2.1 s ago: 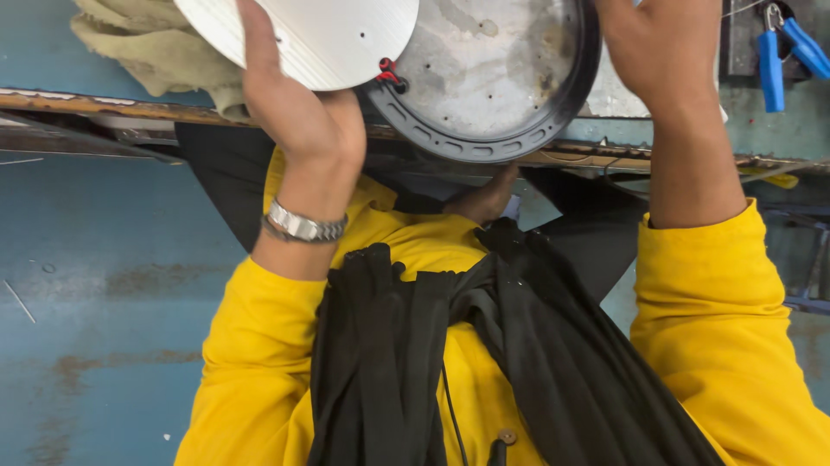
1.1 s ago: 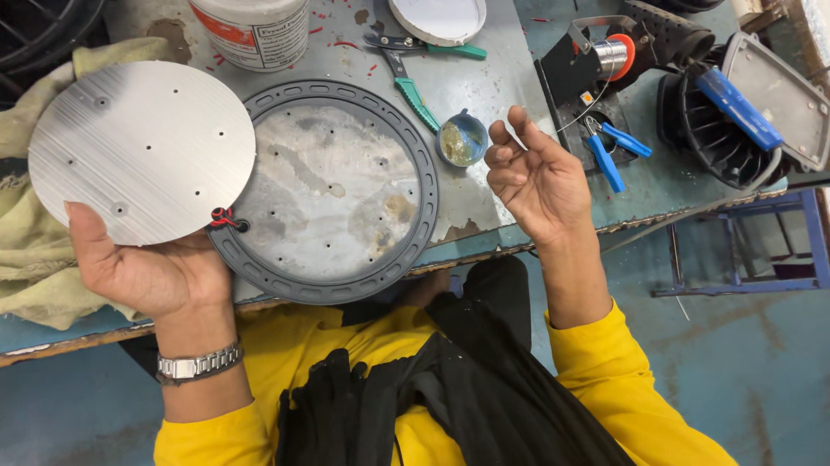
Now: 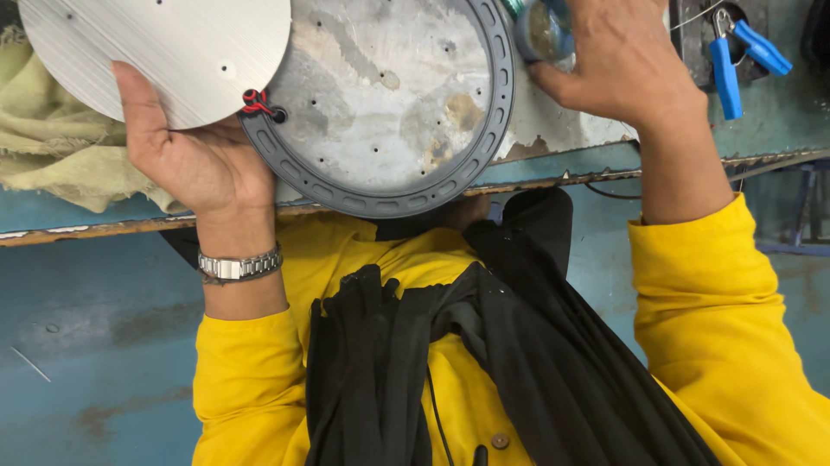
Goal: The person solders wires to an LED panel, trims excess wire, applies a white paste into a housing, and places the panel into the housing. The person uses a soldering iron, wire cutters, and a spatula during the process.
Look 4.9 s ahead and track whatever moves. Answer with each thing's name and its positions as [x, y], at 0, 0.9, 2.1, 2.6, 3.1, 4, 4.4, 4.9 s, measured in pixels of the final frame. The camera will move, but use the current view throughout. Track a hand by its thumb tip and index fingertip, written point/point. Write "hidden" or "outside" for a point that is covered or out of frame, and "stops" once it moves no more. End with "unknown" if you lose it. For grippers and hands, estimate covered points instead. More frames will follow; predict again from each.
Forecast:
round aluminium LED panel: [156, 32] [141, 11] outside outside [228, 11] [219, 10] [226, 7] [226, 3]
flat metal spatula: hidden [645, 123] hidden hidden outside outside outside outside
left hand: [113, 78]/[145, 24] [98, 81]/[107, 23] [321, 64]/[301, 34] [326, 71]/[322, 66] [330, 80]/[312, 53] [309, 75]/[300, 48] [312, 68]/[303, 44] [308, 61]/[298, 35]

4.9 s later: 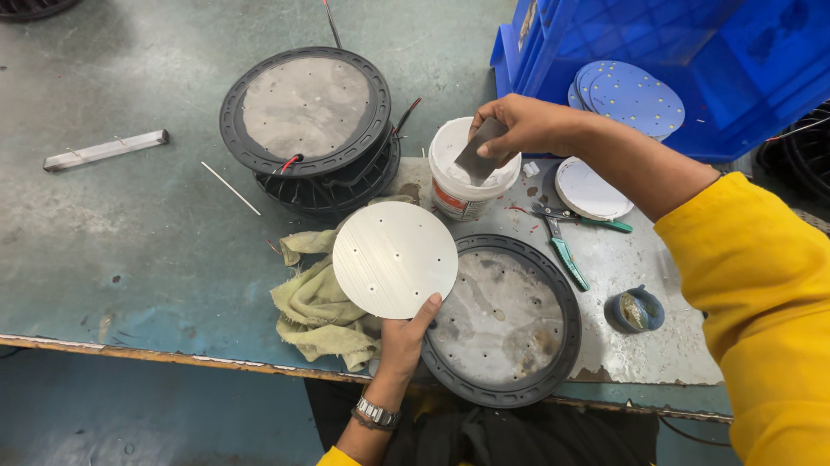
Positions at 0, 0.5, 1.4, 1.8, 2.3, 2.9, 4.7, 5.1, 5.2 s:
round aluminium LED panel: [396, 260] [400, 253] [406, 245] [410, 244] [396, 253] [389, 257] hidden [428, 271] [409, 249]
flat metal spatula: [482, 150] [490, 143] [546, 134] [573, 230] [501, 295] [540, 317] [603, 332] [595, 292] [575, 288]
left hand: [436, 299]/[431, 279] [452, 305]/[437, 271] [448, 290]/[435, 256] [417, 266]/[427, 251] [392, 281]/[396, 264] [389, 283]/[389, 268] unknown
right hand: [478, 156]/[469, 146] [483, 145]/[475, 132] [545, 126]/[532, 113] [586, 233]/[564, 215] [554, 314]/[506, 312] [618, 329]/[545, 335] [605, 341]/[584, 327] [598, 299]/[575, 283] [583, 295]/[560, 279]

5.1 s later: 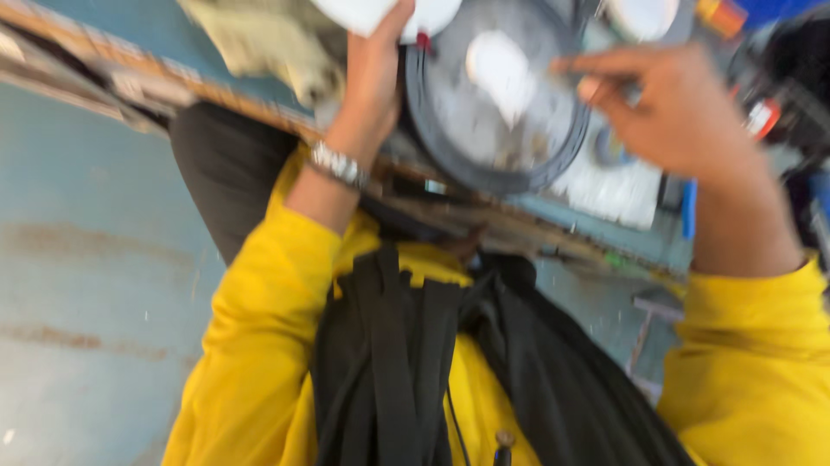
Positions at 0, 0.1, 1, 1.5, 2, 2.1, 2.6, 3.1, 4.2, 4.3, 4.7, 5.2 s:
round aluminium LED panel: [383, 8] outside outside outside outside outside outside outside outside outside outside outside
flat metal spatula: [577, 78] [558, 69] [485, 83] [526, 23] [508, 17] [504, 16] [467, 29] [461, 109] [491, 72] [472, 60] [498, 144] [459, 53]
left hand: outside outside outside outside outside outside outside outside outside outside outside [378, 12]/outside
right hand: [577, 86]/[560, 64] [563, 79]/[546, 54] [499, 93]/[467, 80] [545, 30]/[524, 11] [519, 23]/[504, 3] [513, 21]/[496, 0] [477, 48]/[462, 30] [494, 136]/[443, 97] [530, 80]/[479, 71] [511, 69]/[460, 58] [552, 161]/[493, 151] [520, 53]/[463, 64]

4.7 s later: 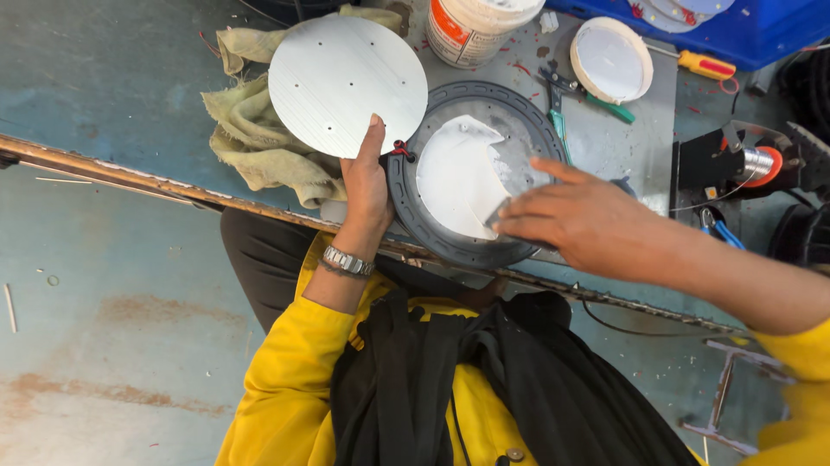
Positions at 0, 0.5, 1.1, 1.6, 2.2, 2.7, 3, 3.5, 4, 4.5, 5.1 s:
round aluminium LED panel: [348, 87] [361, 88] [361, 93] [352, 95] [341, 95] [336, 93] [336, 93] [341, 92] [344, 94] [354, 88] [367, 79]
flat metal spatula: [503, 217] [460, 147] [494, 129] [517, 139] [530, 174] [513, 230] [509, 244] [530, 179] [500, 241] [499, 142] [509, 145]
left hand: [375, 111]/[379, 99] [391, 121]/[388, 107] [393, 131]/[390, 117] [384, 132]/[384, 121] [375, 134]/[378, 125] [370, 131]/[376, 117] [369, 128]/[374, 116] [376, 124]/[384, 116] [380, 124]/[387, 113] [390, 113]/[392, 95] [402, 114]/[408, 96]
right hand: [556, 228]/[499, 224] [513, 139]/[462, 157] [548, 120]/[498, 139] [583, 139]/[521, 149] [569, 206]/[525, 179] [525, 257]/[508, 218] [538, 253]/[513, 220] [556, 201]/[524, 175] [500, 257]/[495, 219] [530, 152]/[496, 143] [527, 152]/[518, 139]

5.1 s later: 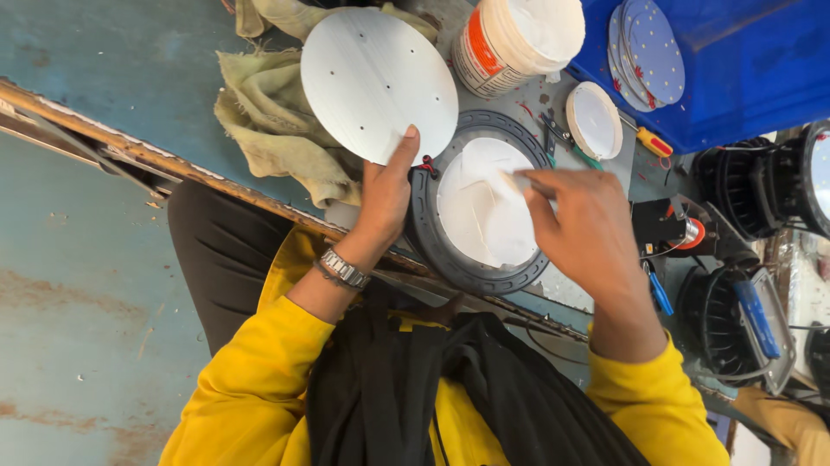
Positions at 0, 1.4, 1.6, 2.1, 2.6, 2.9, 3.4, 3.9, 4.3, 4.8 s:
round aluminium LED panel: [380, 87] [388, 90] [381, 91] [367, 94] [374, 97] [373, 98] [368, 104] [357, 90] [361, 87] [352, 89]
flat metal spatula: [514, 184] [474, 239] [495, 239] [485, 249] [457, 197] [461, 233] [489, 254] [529, 251] [461, 200] [527, 230]
left hand: [412, 130]/[413, 112] [416, 127]/[429, 118] [410, 128]/[421, 117] [395, 125]/[405, 113] [397, 114]/[400, 94] [398, 113]/[400, 95] [388, 116]/[397, 100] [375, 117]/[384, 104] [376, 116]/[381, 102] [367, 120]/[371, 105]
right hand: [529, 194]/[522, 181] [515, 274]/[467, 243] [536, 256]/[495, 232] [517, 276]/[484, 248] [481, 216]/[456, 192] [492, 256]/[459, 235] [530, 277]/[492, 264] [565, 259]/[533, 254] [500, 216]/[467, 210] [563, 240]/[523, 232]

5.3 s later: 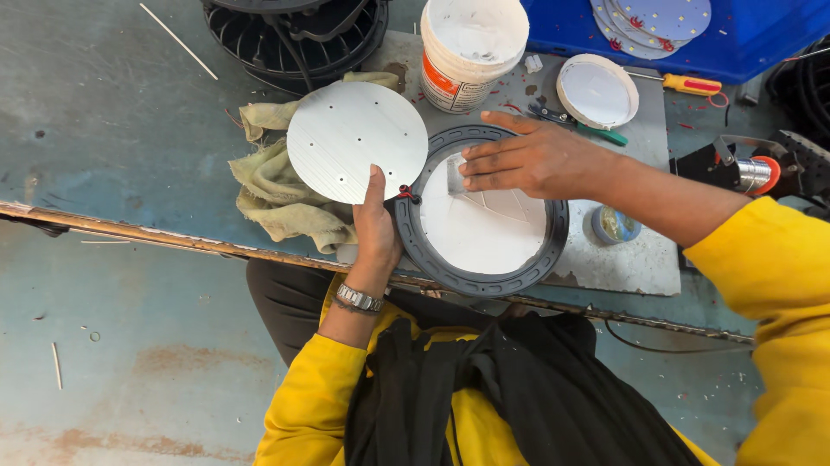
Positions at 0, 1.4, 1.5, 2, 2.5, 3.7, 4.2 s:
flat metal spatula: [460, 176] [452, 177] [465, 178] [537, 209] [508, 210] [520, 175] [545, 224]
right hand: [508, 174]/[456, 186] [497, 176]/[450, 183] [514, 178]/[465, 187] [591, 213]/[534, 213] [570, 212]/[509, 216] [573, 180]/[524, 183] [574, 253]/[538, 228]

